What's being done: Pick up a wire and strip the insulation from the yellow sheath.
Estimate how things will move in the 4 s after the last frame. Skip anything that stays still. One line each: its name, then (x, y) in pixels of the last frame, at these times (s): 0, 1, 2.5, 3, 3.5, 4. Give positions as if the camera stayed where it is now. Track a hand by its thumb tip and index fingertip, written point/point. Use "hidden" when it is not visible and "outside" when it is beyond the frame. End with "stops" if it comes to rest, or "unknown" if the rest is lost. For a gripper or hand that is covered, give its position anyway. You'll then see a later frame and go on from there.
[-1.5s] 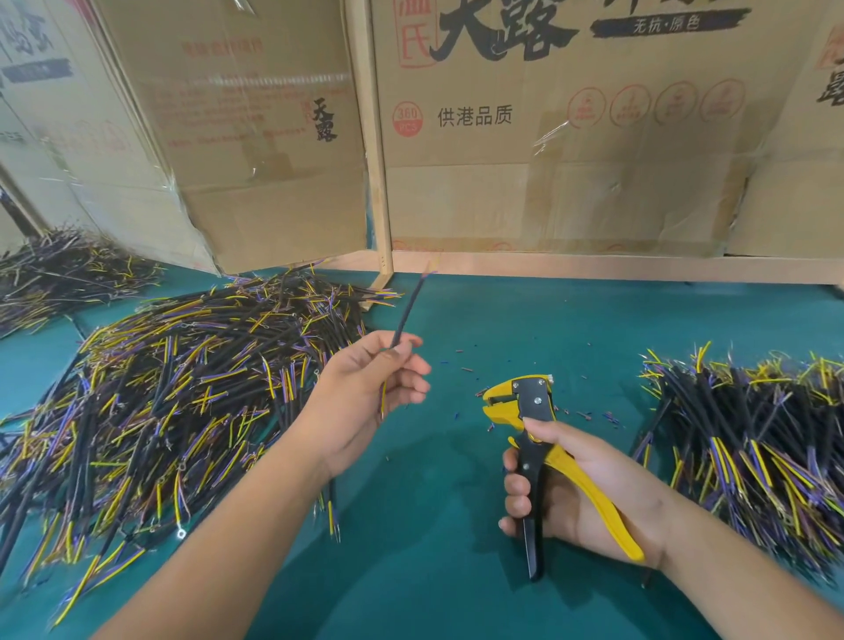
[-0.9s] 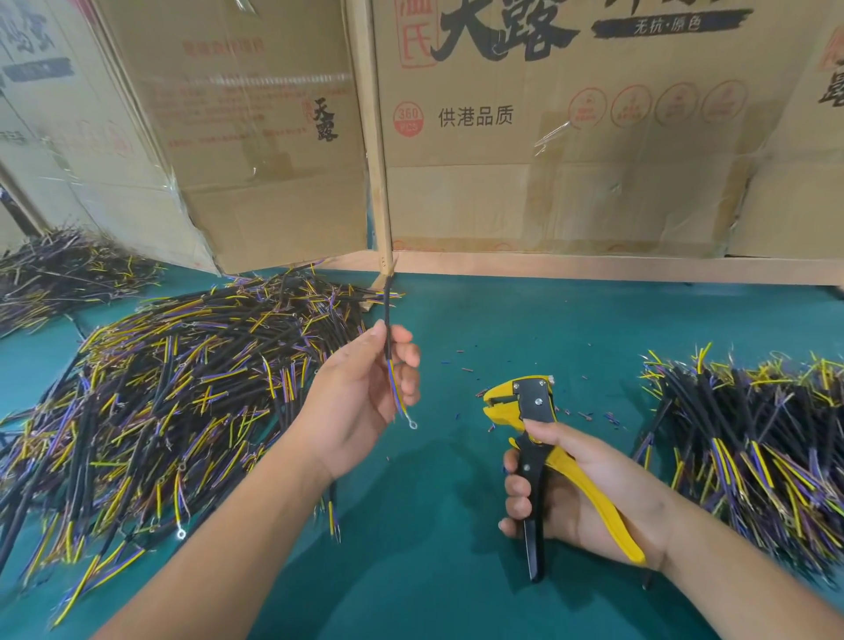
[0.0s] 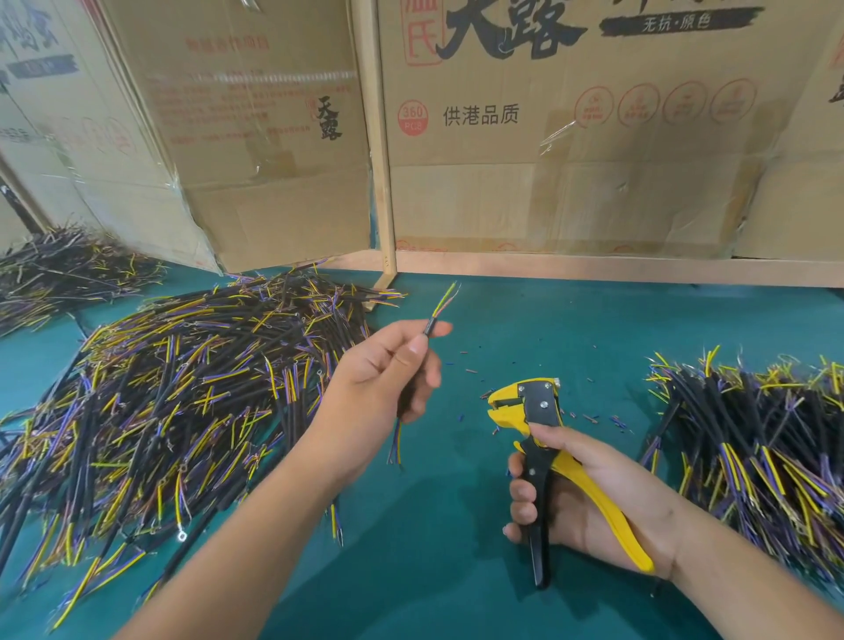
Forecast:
yellow and black wire stripper: (541, 451) (541, 448) (544, 461) (545, 463) (557, 461) (556, 460)
black-sleeved wire with yellow and purple leads: (410, 375) (413, 376) (441, 389) (445, 390) stops
left hand: (419, 337)/(448, 329) (437, 353)/(457, 338) (464, 384)/(441, 419) (471, 384)/(450, 419) stops
right hand: (520, 434)/(508, 478) (517, 440)/(501, 477) (516, 477)/(493, 496) (520, 480)/(494, 497) (520, 459)/(515, 502) (518, 461)/(516, 503)

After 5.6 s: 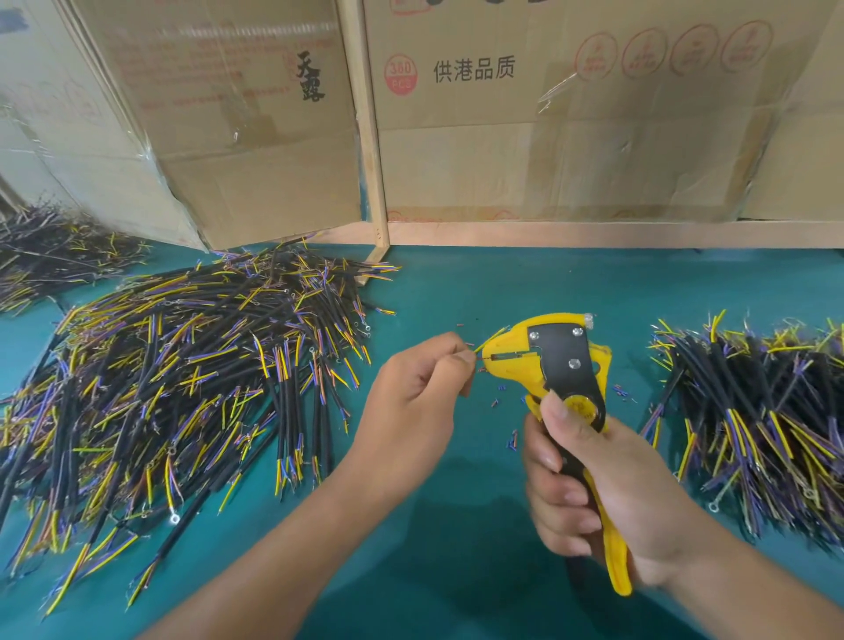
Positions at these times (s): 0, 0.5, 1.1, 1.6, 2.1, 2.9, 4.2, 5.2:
yellow and black wire stripper: (575, 416) (642, 371) (554, 418) (553, 419) (550, 429) (550, 442) (554, 416) (537, 419)
black-sleeved wire with yellow and purple leads: (454, 364) (331, 305) (386, 352) (409, 354) (430, 368) (428, 377) (389, 377) (393, 398)
left hand: (468, 354)/(453, 391) (349, 298)/(339, 330) (418, 344)/(424, 338) (440, 351)/(445, 351) (461, 390)/(454, 380) (457, 404)/(448, 382) (449, 364)/(448, 388) (432, 332)/(459, 346)
right hand: (548, 407)/(550, 468) (616, 357)/(606, 421) (522, 420)/(502, 455) (525, 420)/(502, 456) (526, 430)/(503, 472) (533, 448)/(512, 494) (526, 408)/(538, 477) (519, 454)/(477, 422)

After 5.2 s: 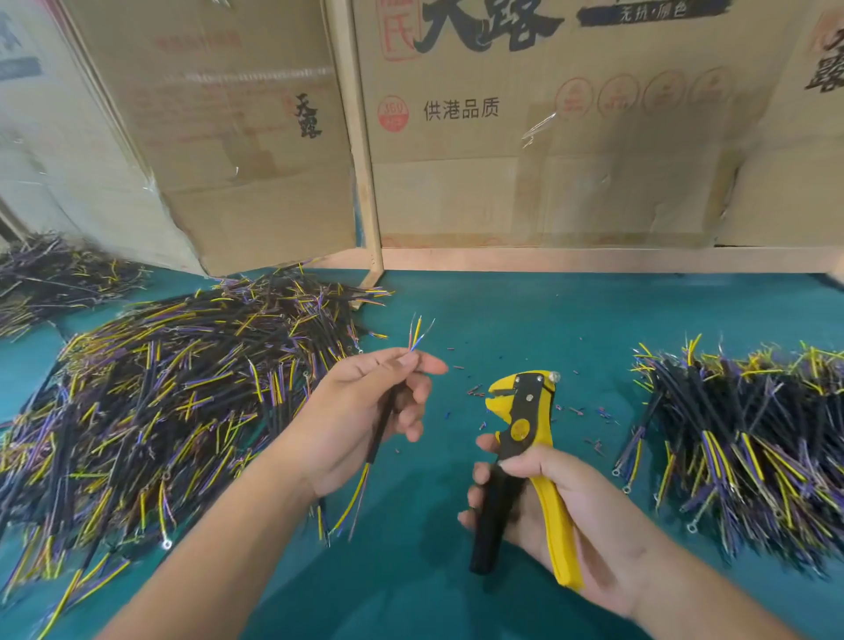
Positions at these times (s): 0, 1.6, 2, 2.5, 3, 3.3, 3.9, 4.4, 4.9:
yellow and black wire stripper: (520, 442) (504, 448) (500, 449) (497, 446) (499, 448) (497, 450) (523, 424) (508, 430) (506, 431)
black-sleeved wire with yellow and purple leads: (320, 507) (320, 507) (320, 507) (333, 460) (366, 428) (380, 421) (371, 396) (381, 422) (382, 442)
left hand: (418, 359)/(445, 372) (524, 310)/(518, 331) (326, 423)/(290, 433) (327, 406)/(307, 417) (341, 433)/(335, 434) (355, 454)/(363, 447) (427, 389)/(429, 401) (422, 376)/(445, 349) (421, 383)/(431, 357)
right hand: (501, 477)/(463, 446) (455, 465)/(443, 477) (489, 460)/(470, 475) (484, 460)/(463, 469) (479, 461)/(464, 470) (478, 463)/(465, 473) (509, 440)/(484, 437) (494, 443)/(471, 447) (493, 444)/(470, 447)

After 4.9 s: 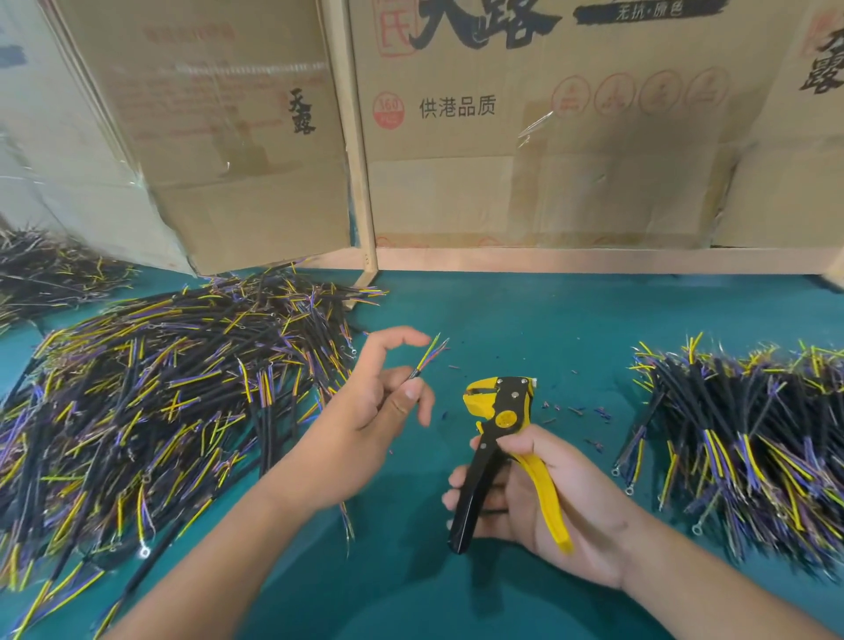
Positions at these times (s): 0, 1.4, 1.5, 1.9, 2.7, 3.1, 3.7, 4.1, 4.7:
yellow and black wire stripper: (505, 430) (501, 435) (500, 434) (508, 430) (510, 443) (511, 449) (510, 453) (509, 457) (517, 442)
black-sleeved wire with yellow and purple leads: (374, 425) (383, 434) (383, 433) (383, 434) (377, 435) (379, 440) (380, 442) (384, 438) (380, 421)
left hand: (417, 380)/(427, 353) (435, 397)/(438, 388) (429, 401)/(437, 393) (422, 401)/(433, 399) (428, 400)/(422, 429) (429, 415)/(417, 442) (428, 418)/(421, 429) (430, 430)/(418, 425) (442, 407)/(423, 392)
right hand: (492, 443)/(467, 448) (487, 438)/(466, 453) (486, 438)/(465, 451) (485, 448)/(465, 445) (487, 489)/(449, 472) (494, 500)/(462, 490) (482, 501)/(463, 507) (474, 495)/(481, 512) (477, 469)/(490, 494)

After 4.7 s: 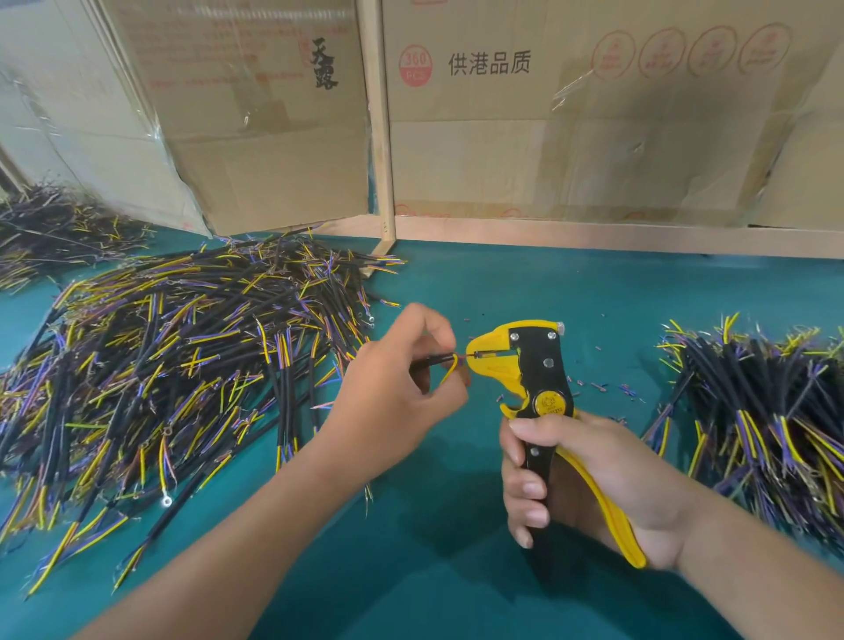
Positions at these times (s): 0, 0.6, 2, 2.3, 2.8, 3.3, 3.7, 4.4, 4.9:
yellow and black wire stripper: (547, 409) (556, 411) (545, 419) (547, 418) (546, 417) (546, 418) (553, 407) (539, 413) (565, 396)
black-sleeved wire with yellow and purple leads: (404, 383) (395, 393) (392, 395) (393, 394) (394, 393) (396, 392) (393, 390) (364, 398) (357, 382)
left hand: (468, 372)/(449, 356) (455, 361)/(460, 363) (455, 364)/(457, 365) (451, 363)/(457, 365) (455, 364)/(459, 363) (454, 361)/(456, 358) (456, 360)/(457, 355) (429, 384)/(434, 383) (406, 316)/(426, 335)
right hand: (505, 434)/(515, 460) (515, 434)/(524, 469) (509, 446)/(510, 475) (505, 441)/(513, 476) (503, 441)/(512, 475) (497, 435)/(515, 478) (503, 408)/(533, 462) (504, 442)/(535, 480) (515, 426)/(510, 433)

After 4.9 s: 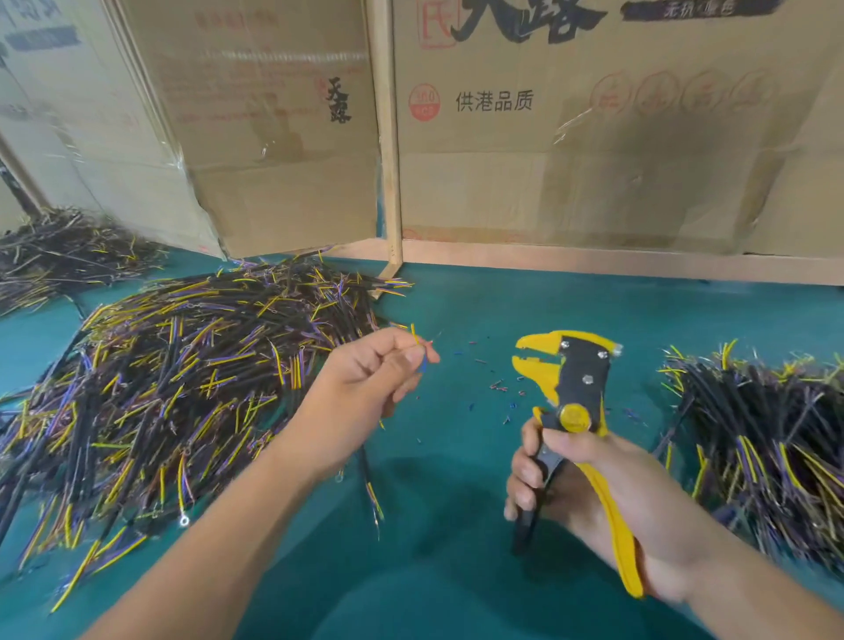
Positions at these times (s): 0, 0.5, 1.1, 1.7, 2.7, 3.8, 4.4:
yellow and black wire stripper: (572, 422) (539, 457) (543, 459) (542, 459) (546, 462) (552, 450) (538, 455)
black-sleeved wire with yellow and purple leads: (373, 406) (419, 416) (431, 412) (432, 419) (430, 424) (414, 426) (384, 424)
left hand: (419, 343)/(439, 362) (451, 363)/(463, 396) (464, 375)/(464, 396) (467, 380)/(460, 404) (468, 398)/(469, 407) (457, 403)/(446, 414) (437, 405)/(429, 427)
right hand: (525, 451)/(520, 457) (502, 485)/(489, 495) (501, 481)/(486, 490) (505, 484)/(492, 499) (502, 482)/(507, 514) (507, 451)/(537, 509) (505, 486)/(528, 527)

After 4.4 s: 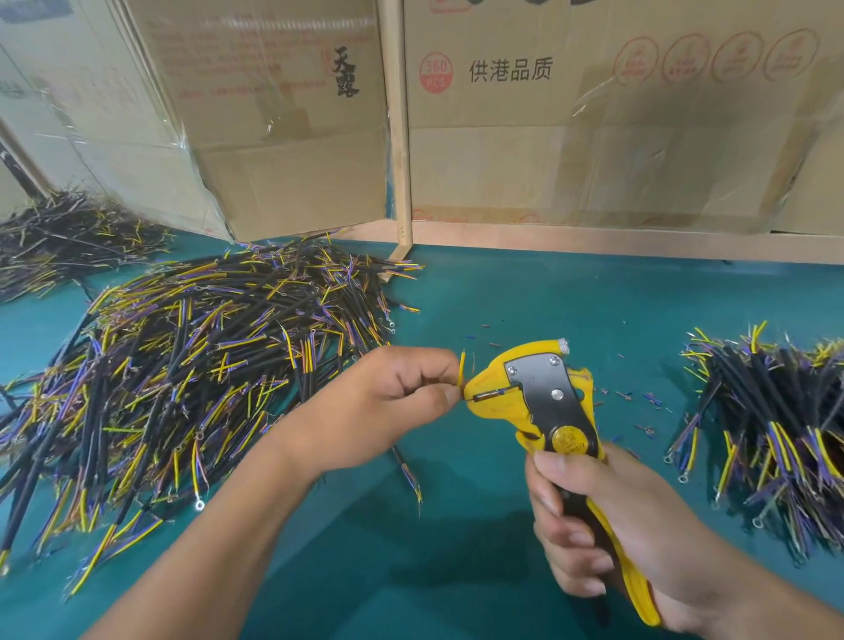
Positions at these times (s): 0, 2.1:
yellow and black wire stripper: (567, 442) (587, 415)
left hand: (459, 390)/(449, 412) (668, 292)/(645, 322)
right hand: (533, 474)/(555, 515) (552, 405)/(541, 435)

